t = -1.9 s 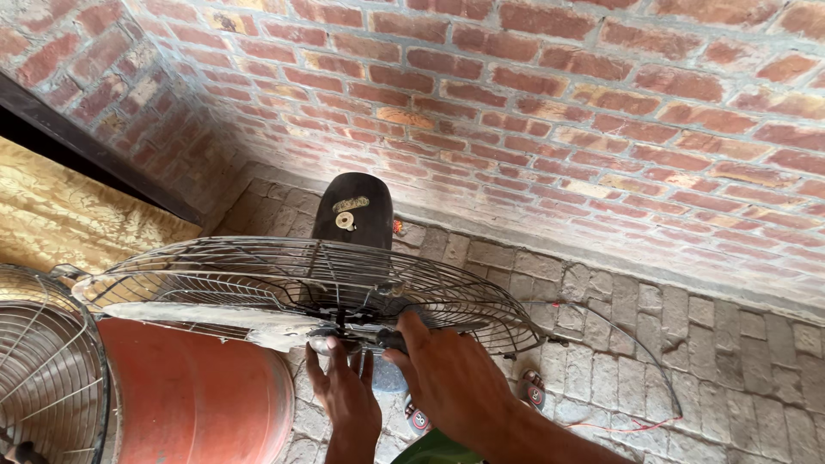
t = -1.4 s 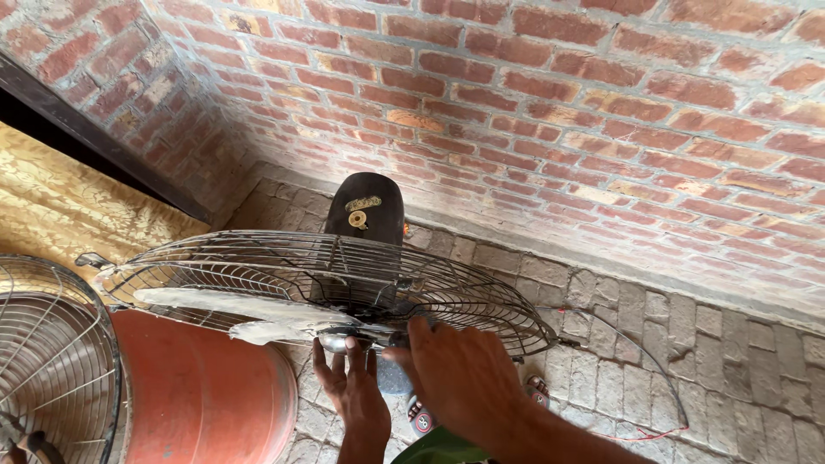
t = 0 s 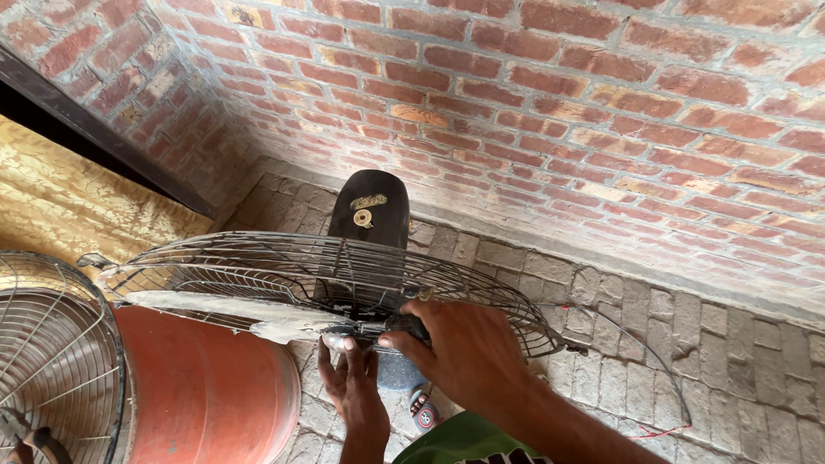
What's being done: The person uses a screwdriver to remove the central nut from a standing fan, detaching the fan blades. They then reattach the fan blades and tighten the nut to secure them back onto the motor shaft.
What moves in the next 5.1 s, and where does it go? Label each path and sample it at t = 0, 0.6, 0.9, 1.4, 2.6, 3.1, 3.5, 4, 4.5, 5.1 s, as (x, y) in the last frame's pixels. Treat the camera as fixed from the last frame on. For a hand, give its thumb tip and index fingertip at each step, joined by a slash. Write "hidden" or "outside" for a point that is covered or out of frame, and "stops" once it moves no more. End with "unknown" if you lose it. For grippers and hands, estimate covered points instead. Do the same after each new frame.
right hand: (382, 341)/(412, 315) (382, 340)/(416, 317) (378, 344)/(407, 317) (400, 344)/(409, 318) (416, 327)/(410, 319) (414, 339)/(406, 327) (400, 347)/(405, 322) (401, 353)/(407, 320) (391, 341)/(406, 312) (393, 333)/(412, 310)

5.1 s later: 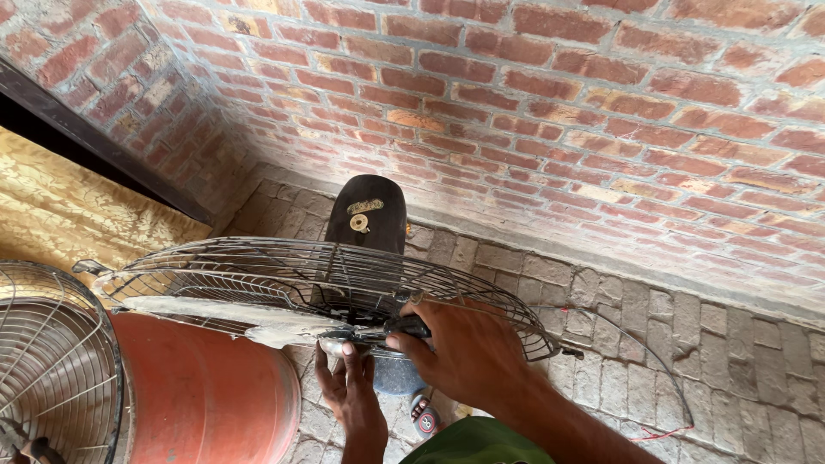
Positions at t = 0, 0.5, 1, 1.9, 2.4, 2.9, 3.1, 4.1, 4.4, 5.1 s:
right hand: (389, 343)/(409, 318) (395, 342)/(414, 318) (397, 366)/(412, 331) (399, 352)/(414, 330) (402, 346)/(417, 329) (400, 341)/(419, 327) (402, 339)/(420, 322) (404, 337)/(419, 317) stops

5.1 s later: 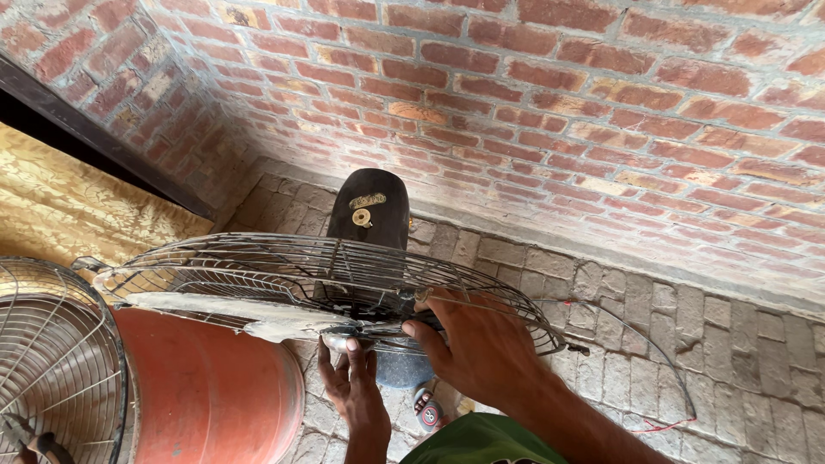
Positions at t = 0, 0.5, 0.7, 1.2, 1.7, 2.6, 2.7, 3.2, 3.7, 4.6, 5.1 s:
black-handled screwdriver: (406, 320) (409, 319) (409, 319) (400, 326) (391, 326) (394, 326) (396, 327) (391, 324) (391, 320) (385, 319) (380, 319)
left hand: (353, 344)/(323, 337) (354, 344)/(323, 338) (354, 343)/(323, 337) (354, 344)/(322, 338) (346, 342)/(320, 336) (348, 335)/(322, 329) (353, 334)/(318, 331) (342, 336)/(326, 332) (344, 338)/(298, 330) (354, 330)/(315, 330) (352, 329)/(319, 329)
right hand: (409, 329)/(425, 310) (411, 325)/(428, 308) (412, 325)/(429, 309) (408, 343)/(437, 338) (404, 341)/(428, 320) (397, 340)/(436, 342) (408, 346)/(433, 338) (403, 338)/(438, 341) (416, 339)/(421, 332) (391, 318)/(413, 312) (382, 331)/(404, 318)

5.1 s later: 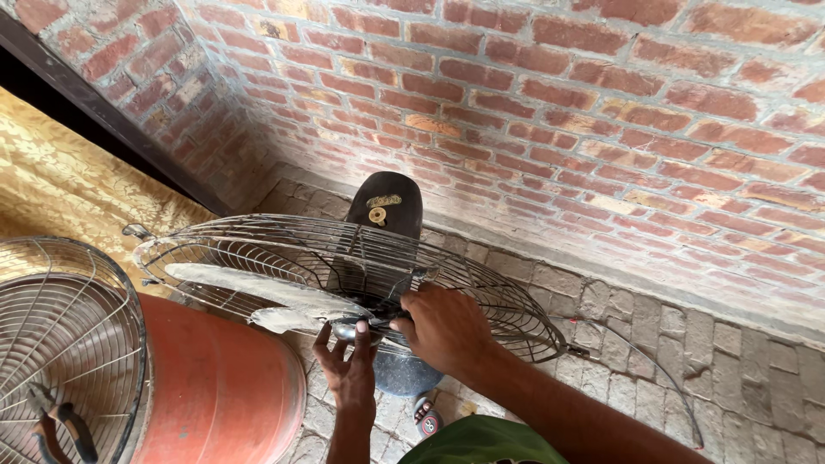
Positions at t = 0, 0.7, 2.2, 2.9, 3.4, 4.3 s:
four-blade metal fan propeller: (349, 324) (351, 324) (359, 321) (362, 325) (360, 324) (358, 361)
black-handled screwdriver: (393, 317) (388, 313) (390, 327) (388, 335) (389, 334) (412, 340)
left hand: (365, 327)/(332, 326) (364, 328)/(331, 327) (376, 325)/(339, 323) (377, 329)/(344, 325) (377, 329)/(342, 329) (376, 365)/(341, 360)
right hand: (394, 328)/(416, 318) (389, 323)/(410, 311) (380, 334)/(403, 332) (372, 346)/(400, 341) (375, 348)/(398, 332) (401, 353)/(407, 334)

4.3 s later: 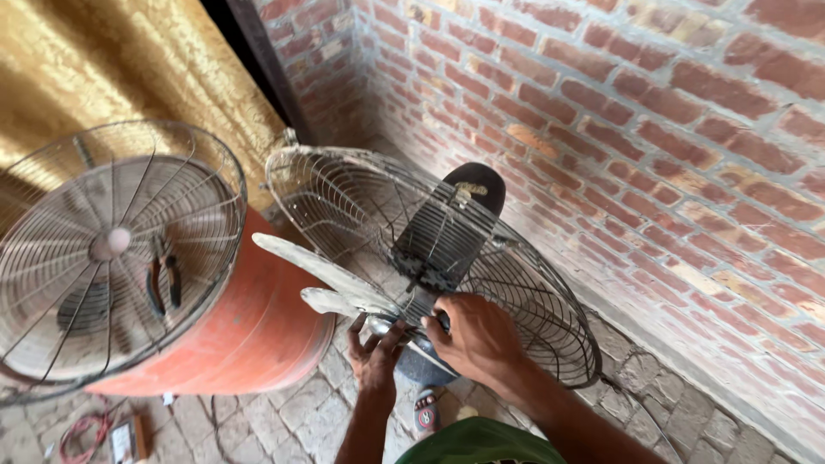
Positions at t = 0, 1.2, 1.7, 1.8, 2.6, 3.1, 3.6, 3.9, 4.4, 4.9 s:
four-blade metal fan propeller: (385, 318) (309, 463) (221, 438) (203, 433) (114, 332) (145, 240) (136, 232) (142, 245) (185, 258) (190, 266)
black-handled screwdriver: (441, 317) (403, 365) (322, 350) (293, 348) (212, 267) (218, 218) (207, 204) (215, 208) (229, 202) (241, 218)
left hand: (397, 330)/(368, 315) outside/(288, 452) (219, 447)/(200, 436) (206, 439)/(201, 434) (76, 365)/(91, 370) (50, 296)/(44, 300) (71, 384)/(84, 389) (92, 378)/(106, 386) (166, 376)/(165, 398) (179, 375)/(168, 403)
right hand: (429, 323)/(438, 311) (431, 377)/(421, 373) (336, 372)/(338, 365) (318, 354)/(302, 350) (180, 265)/(206, 264) (186, 185)/(195, 191) (172, 179)/(179, 186) (184, 196)/(192, 205) (201, 211)/(218, 222) (210, 216)/(229, 230)

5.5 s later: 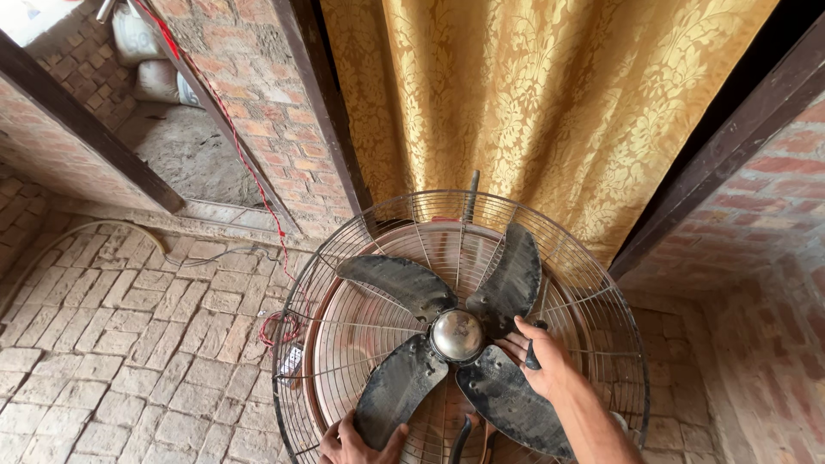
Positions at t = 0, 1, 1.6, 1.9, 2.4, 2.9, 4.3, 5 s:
four-blade metal fan propeller: (456, 335) (459, 325) (456, 321) stops
black-handled screwdriver: (535, 343) (568, 337) (533, 341) (522, 347) (577, 336) (543, 347) stops
pliers with orange-black handles: (476, 433) (476, 433) (476, 433) (476, 433) (476, 433) (476, 433) (481, 432) (446, 446)
left hand: (399, 429)/(344, 417) (373, 422)/(326, 398) (380, 431)/(340, 382) (376, 432)/(334, 383) (393, 418)/(327, 375) (392, 427)/(337, 376) outside/(453, 395) outside/(434, 438)
right hand: (517, 319)/(514, 329) (546, 336)/(546, 352) (513, 375)/(534, 381) (502, 375)/(521, 388) (538, 352)/(560, 367) (522, 380)/(546, 389) (521, 385)/(541, 384) (522, 383)/(539, 385)

